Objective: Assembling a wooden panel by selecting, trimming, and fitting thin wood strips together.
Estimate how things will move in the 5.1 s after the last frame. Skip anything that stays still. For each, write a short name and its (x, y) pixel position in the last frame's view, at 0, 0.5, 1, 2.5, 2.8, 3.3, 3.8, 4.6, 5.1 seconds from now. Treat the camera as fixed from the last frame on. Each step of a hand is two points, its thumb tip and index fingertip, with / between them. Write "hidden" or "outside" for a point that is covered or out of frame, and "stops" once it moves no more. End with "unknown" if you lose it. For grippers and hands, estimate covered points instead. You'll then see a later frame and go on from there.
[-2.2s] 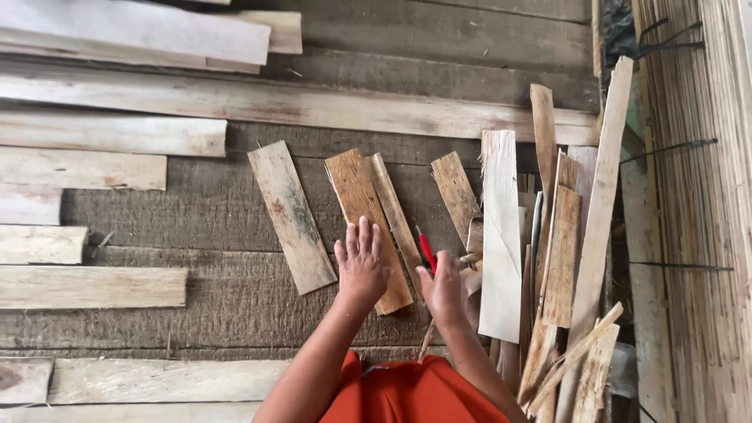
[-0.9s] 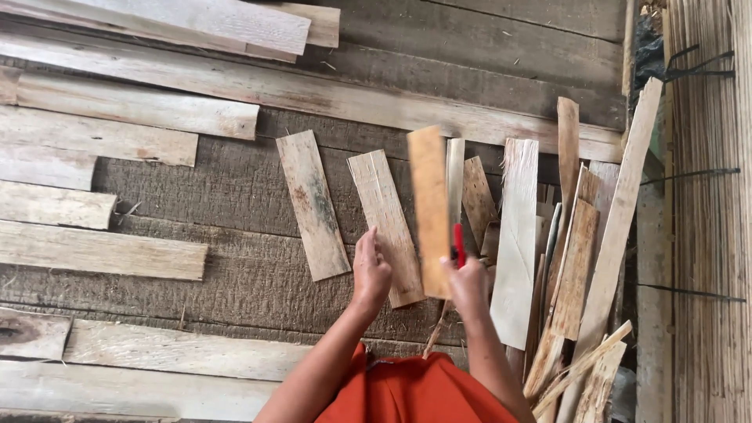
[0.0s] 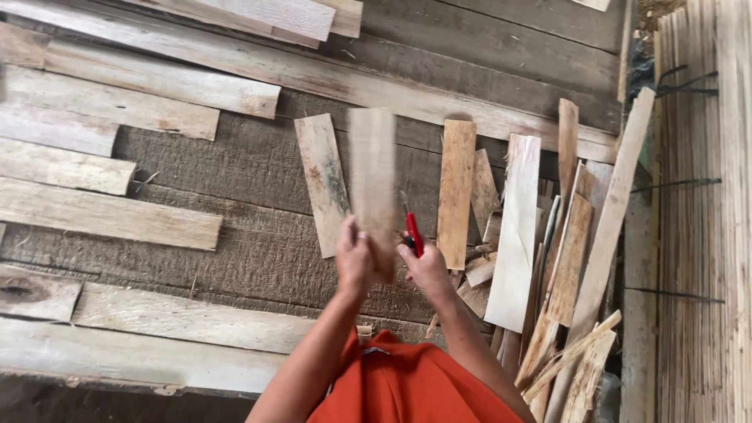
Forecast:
red utility knife: (414, 231) (469, 255) (536, 284) (452, 272) (432, 293) (476, 266) stops
short pale wood strip: (372, 194) (335, 192) stops
long white wood strip with split end: (513, 233) (517, 231) (545, 220) (409, 196) (387, 214) (400, 226) (352, 236) (346, 250) (347, 244)
left hand: (372, 234)/(360, 213) (440, 267)/(445, 258) (479, 294)/(487, 283) (429, 229)/(400, 202) (405, 236)/(397, 218) (406, 251)/(398, 231) (373, 251)/(367, 242) (360, 255)/(358, 250) (364, 246)/(368, 249)
right hand: (397, 252)/(403, 256) (464, 271)/(480, 268) (531, 289)/(530, 293) (426, 284)/(438, 279) (403, 292)/(418, 286) (431, 273)/(432, 273) (404, 227)/(401, 225) (383, 225)/(389, 212) (377, 226)/(382, 214)

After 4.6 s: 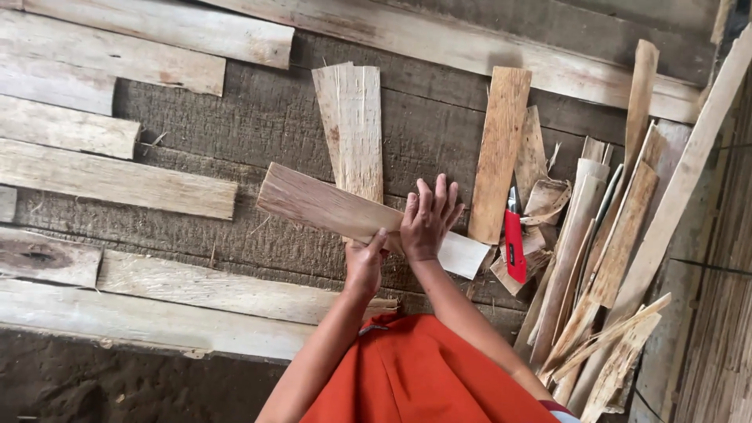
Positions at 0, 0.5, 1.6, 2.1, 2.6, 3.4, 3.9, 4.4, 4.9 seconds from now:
short pale wood strip: (361, 153) (361, 153) (361, 153) (361, 153) (359, 157) (327, 143) (220, 182) (150, 215) (125, 221)
long white wood strip with split end: (370, 221) (372, 216) (419, 202) (426, 200) (438, 207) stops
left hand: (385, 229)/(384, 223) (391, 222)/(396, 225) (422, 223)/(412, 200) (425, 251)/(391, 210) (331, 267)/(337, 251) (271, 238)/(279, 218) (194, 198)/(206, 194) (143, 239)/(155, 232) outside
right hand: (412, 196)/(419, 182) (405, 197)/(412, 184) (441, 248)/(439, 248) (437, 238)/(440, 229) (359, 226)/(374, 207) (309, 244)/(348, 200) (281, 227)/(275, 192) (186, 266)/(173, 227) (154, 258)/(129, 223)

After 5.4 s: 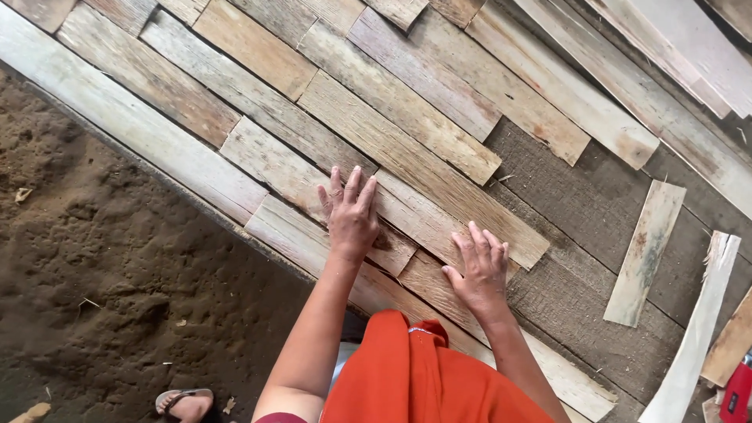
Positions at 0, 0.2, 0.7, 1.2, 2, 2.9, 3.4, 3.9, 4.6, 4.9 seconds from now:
wood strip with dark green stain: (645, 253) (645, 253) (645, 253) (645, 253) (645, 253) (653, 250) (681, 256) (581, 195) (557, 179) (565, 211)
left hand: (374, 199)/(374, 179) (375, 199)/(375, 178) (415, 212)/(410, 179) (413, 212)/(410, 178) (445, 218)/(444, 184) (572, 312)/(600, 297) (613, 303)/(640, 274) (573, 199)/(535, 167) (481, 146)/(496, 114) (484, 156)/(499, 128)
right hand: (444, 271)/(455, 236) (441, 266)/(448, 244) (444, 264)/(448, 244) (468, 278)/(475, 267) (518, 257)/(538, 236) (601, 297)/(635, 293) (655, 313)/(661, 308) (617, 250)/(628, 242) (621, 215)/(633, 200) (631, 243)/(641, 226)

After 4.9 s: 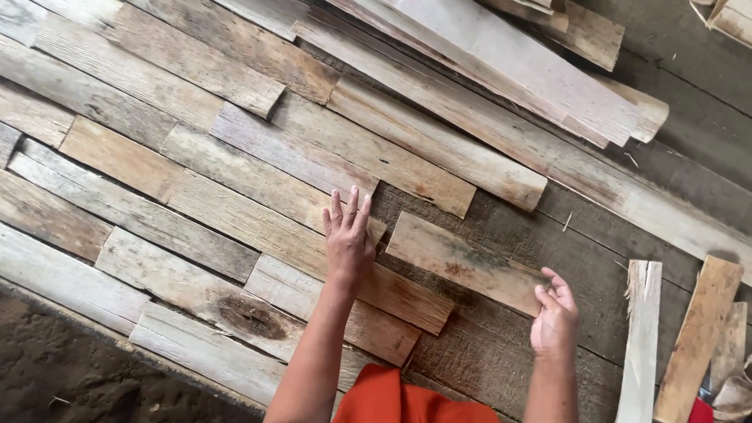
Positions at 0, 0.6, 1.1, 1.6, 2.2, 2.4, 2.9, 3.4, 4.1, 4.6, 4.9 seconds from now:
wood strip with dark green stain: (468, 263) (491, 254) (532, 230) (554, 256) (544, 243) (556, 237) (549, 236) stops
left hand: (364, 226)/(368, 199) (416, 225)/(421, 195) (444, 212)/(440, 187) (462, 218)/(479, 192) (461, 214)/(475, 192) (469, 218)/(481, 197) (477, 225)/(483, 201) stops
right hand: (537, 290)/(545, 270) (567, 284)/(581, 266) (624, 301)/(629, 292) (606, 296)/(630, 300) (598, 280)/(621, 283) (596, 277)/(621, 280) (585, 277)/(607, 281) (581, 281)/(604, 282) (573, 282)/(601, 280) stops

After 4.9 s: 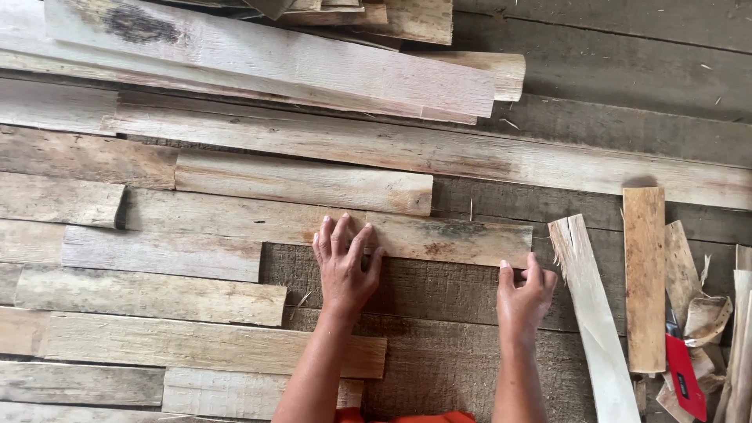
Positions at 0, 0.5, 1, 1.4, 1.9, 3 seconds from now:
wood strip with dark green stain: (449, 240) (449, 241) (449, 241) (449, 240) (450, 240) (475, 262)
left hand: (381, 250)/(369, 227) (381, 251)/(369, 227) (381, 250)/(370, 227) (381, 250)/(370, 226) (382, 250)/(371, 227) outside
right hand: (503, 269)/(529, 257) (504, 267)/(530, 253) (460, 261)/(467, 246) (459, 262)/(467, 246) (460, 261)/(466, 248) (572, 382)/(603, 366)

